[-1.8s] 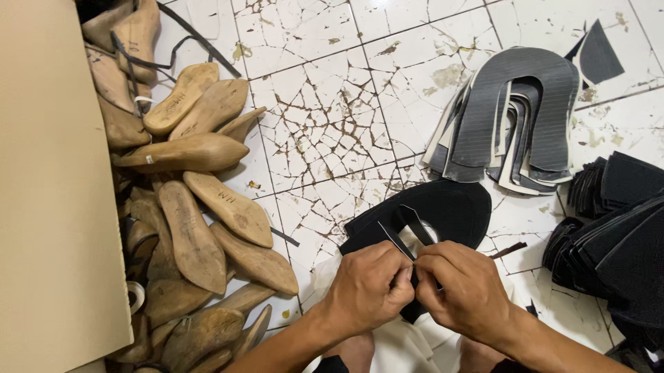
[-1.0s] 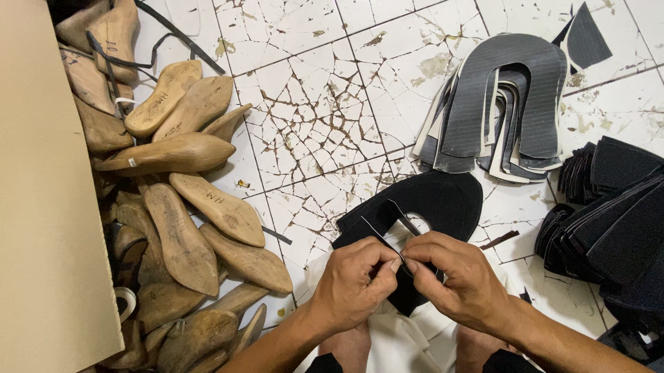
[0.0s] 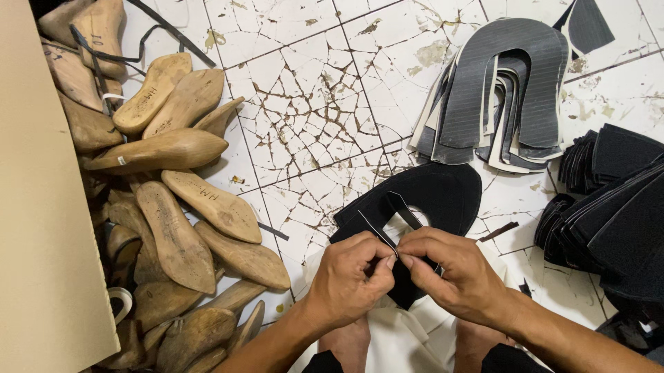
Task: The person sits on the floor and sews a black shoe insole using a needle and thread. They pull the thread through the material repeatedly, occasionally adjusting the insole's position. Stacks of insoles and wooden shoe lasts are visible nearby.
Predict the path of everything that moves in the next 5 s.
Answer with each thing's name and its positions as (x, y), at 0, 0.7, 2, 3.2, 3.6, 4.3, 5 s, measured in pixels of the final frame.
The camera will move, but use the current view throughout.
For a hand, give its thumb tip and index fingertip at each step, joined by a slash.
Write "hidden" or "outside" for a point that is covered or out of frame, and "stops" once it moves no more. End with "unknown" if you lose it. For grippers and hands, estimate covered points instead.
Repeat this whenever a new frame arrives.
black fabric shoe piece: (399, 255) (400, 257) (401, 257) (401, 257) (396, 258) (392, 247) (381, 252)
left hand: (389, 264)/(388, 263) (391, 262)/(392, 258) (391, 264)/(390, 263) (395, 262)/(393, 255) (370, 242)/(374, 235) (399, 271)/(390, 258) (391, 271)/(384, 258)
right hand: (410, 264)/(401, 255) (408, 262)/(403, 251) (409, 265)/(404, 259) (410, 263)/(409, 255) (421, 263)/(416, 257) (414, 266)/(404, 251) (412, 274)/(404, 271)

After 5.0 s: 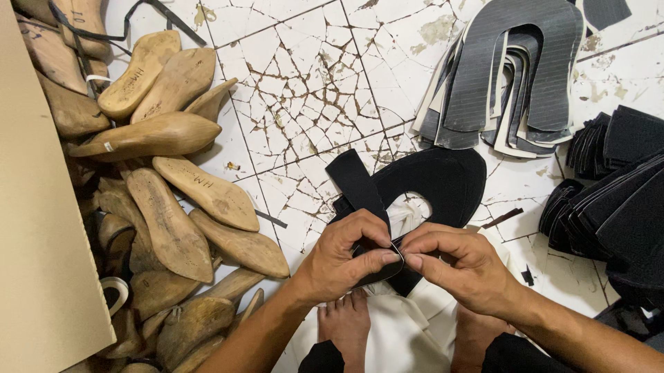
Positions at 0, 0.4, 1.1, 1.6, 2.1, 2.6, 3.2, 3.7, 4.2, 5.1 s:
black fabric shoe piece: (382, 240) (382, 242) (382, 246) (382, 252) stops
left hand: (392, 260)/(385, 246) (394, 260)/(385, 250) (394, 266)/(386, 259) (393, 272)/(388, 263) (393, 273)/(389, 264) (395, 274)/(400, 264) (391, 266)/(394, 258) (395, 265)/(395, 257) (398, 267)/(399, 259) (399, 268)/(401, 259)
right hand: (413, 262)/(405, 259) (413, 264)/(405, 261) (419, 271)/(408, 268) (417, 274)/(409, 278) (417, 275)/(409, 280) (418, 277)/(414, 283) (417, 270)/(409, 273) (419, 268)/(411, 268) (421, 269)/(410, 269) (429, 275)/(418, 276)

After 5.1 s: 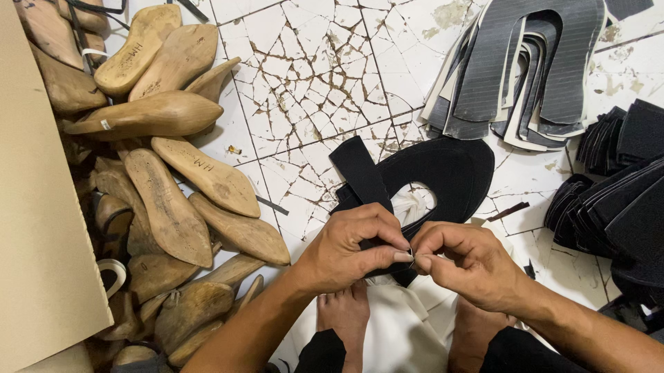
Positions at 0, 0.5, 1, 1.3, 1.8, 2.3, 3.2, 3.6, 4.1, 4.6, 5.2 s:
black fabric shoe piece: (384, 241) (405, 227) (404, 222) (402, 222) (403, 229) (402, 228) (403, 227) (403, 227) (404, 228) (402, 224) (401, 223)
left hand: (403, 258)/(405, 250) (408, 256)/(407, 242) (409, 256)/(406, 244) (408, 256)/(397, 255) (401, 253)/(402, 253) (398, 249)/(399, 246) (395, 245)/(393, 242) (399, 244)/(394, 241) (401, 247)/(398, 246) (400, 244)/(397, 240) (402, 246)/(400, 246)
right hand: (432, 266)/(421, 267) (429, 252)/(428, 251) (420, 249)/(424, 245) (418, 250)/(423, 247) (420, 259)/(422, 253) (418, 255)/(417, 252) (415, 247)/(410, 243) (416, 245)/(412, 240) (418, 249)/(419, 247) (415, 246)/(413, 243) (419, 248)/(419, 245)

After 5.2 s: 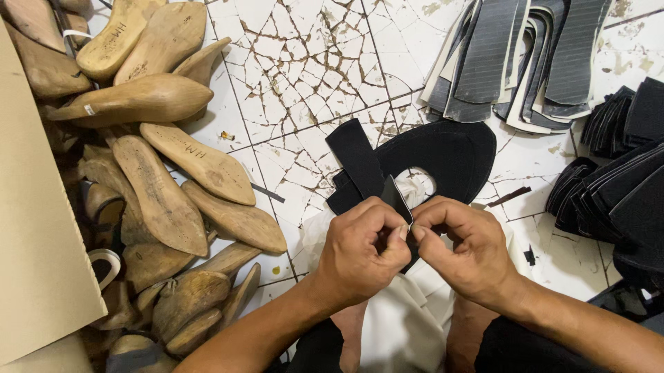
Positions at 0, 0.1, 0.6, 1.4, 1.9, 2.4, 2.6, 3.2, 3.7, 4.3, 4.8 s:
black fabric shoe piece: (399, 209) (399, 207) (400, 205) (399, 208) (398, 209) (398, 209) (398, 208) (395, 209) (395, 207) (396, 211) (402, 222)
right hand: (418, 235)/(418, 232) (419, 233)/(416, 230) (415, 229)/(416, 215) (417, 226)/(428, 203) (416, 230)/(423, 205) (414, 232)/(428, 205) (416, 234)/(425, 208) stops

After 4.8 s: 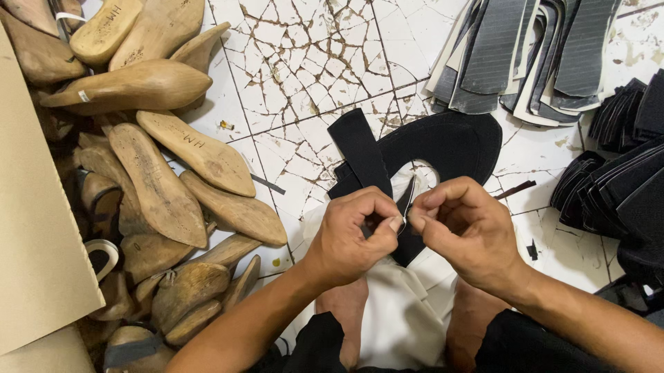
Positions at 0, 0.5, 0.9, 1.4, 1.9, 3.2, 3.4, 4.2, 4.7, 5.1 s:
black fabric shoe piece: (405, 216) (403, 217) (412, 220) (420, 220) (384, 221) (386, 222) stops
left hand: (395, 226)/(393, 229) (376, 208)/(387, 204) (390, 211)/(399, 216) (413, 237)/(413, 194) (387, 206)/(396, 205) (398, 212)/(399, 198) stops
right hand: (419, 224)/(426, 205) (421, 214)/(416, 192) (438, 186)/(431, 174) (422, 193)/(416, 184) (416, 214)/(411, 201) (420, 212)/(417, 201) (419, 213)/(417, 202) (419, 215)/(418, 202) (419, 216)/(418, 201) (420, 219)/(425, 201)

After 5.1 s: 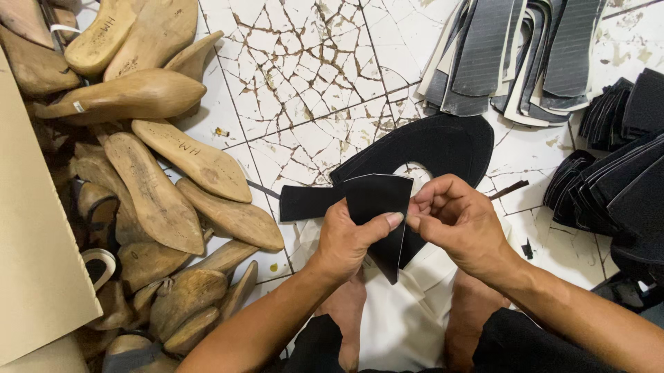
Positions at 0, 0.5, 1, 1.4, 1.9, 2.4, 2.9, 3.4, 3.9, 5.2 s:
black fabric shoe piece: (385, 228) (389, 213) (398, 205) (398, 207) (399, 211) (400, 222) (393, 213) (374, 196) (423, 201) (407, 217)
left hand: (395, 219)/(396, 205) (375, 196)/(356, 171) (397, 221)/(398, 214) (396, 223)/(395, 218) (394, 225)/(394, 220) (386, 225)/(386, 224) (384, 207)/(393, 207) (357, 179)/(366, 192) (375, 205)/(394, 195) (396, 204)/(401, 208)
right hand: (415, 221)/(420, 203) (418, 221)/(424, 202) (413, 218)/(421, 201) (410, 222)/(416, 203) (409, 223)/(416, 206) (414, 210)/(422, 177) (418, 204)/(412, 197) (447, 183)/(436, 170) (423, 207)/(420, 164) (430, 191)/(425, 185)

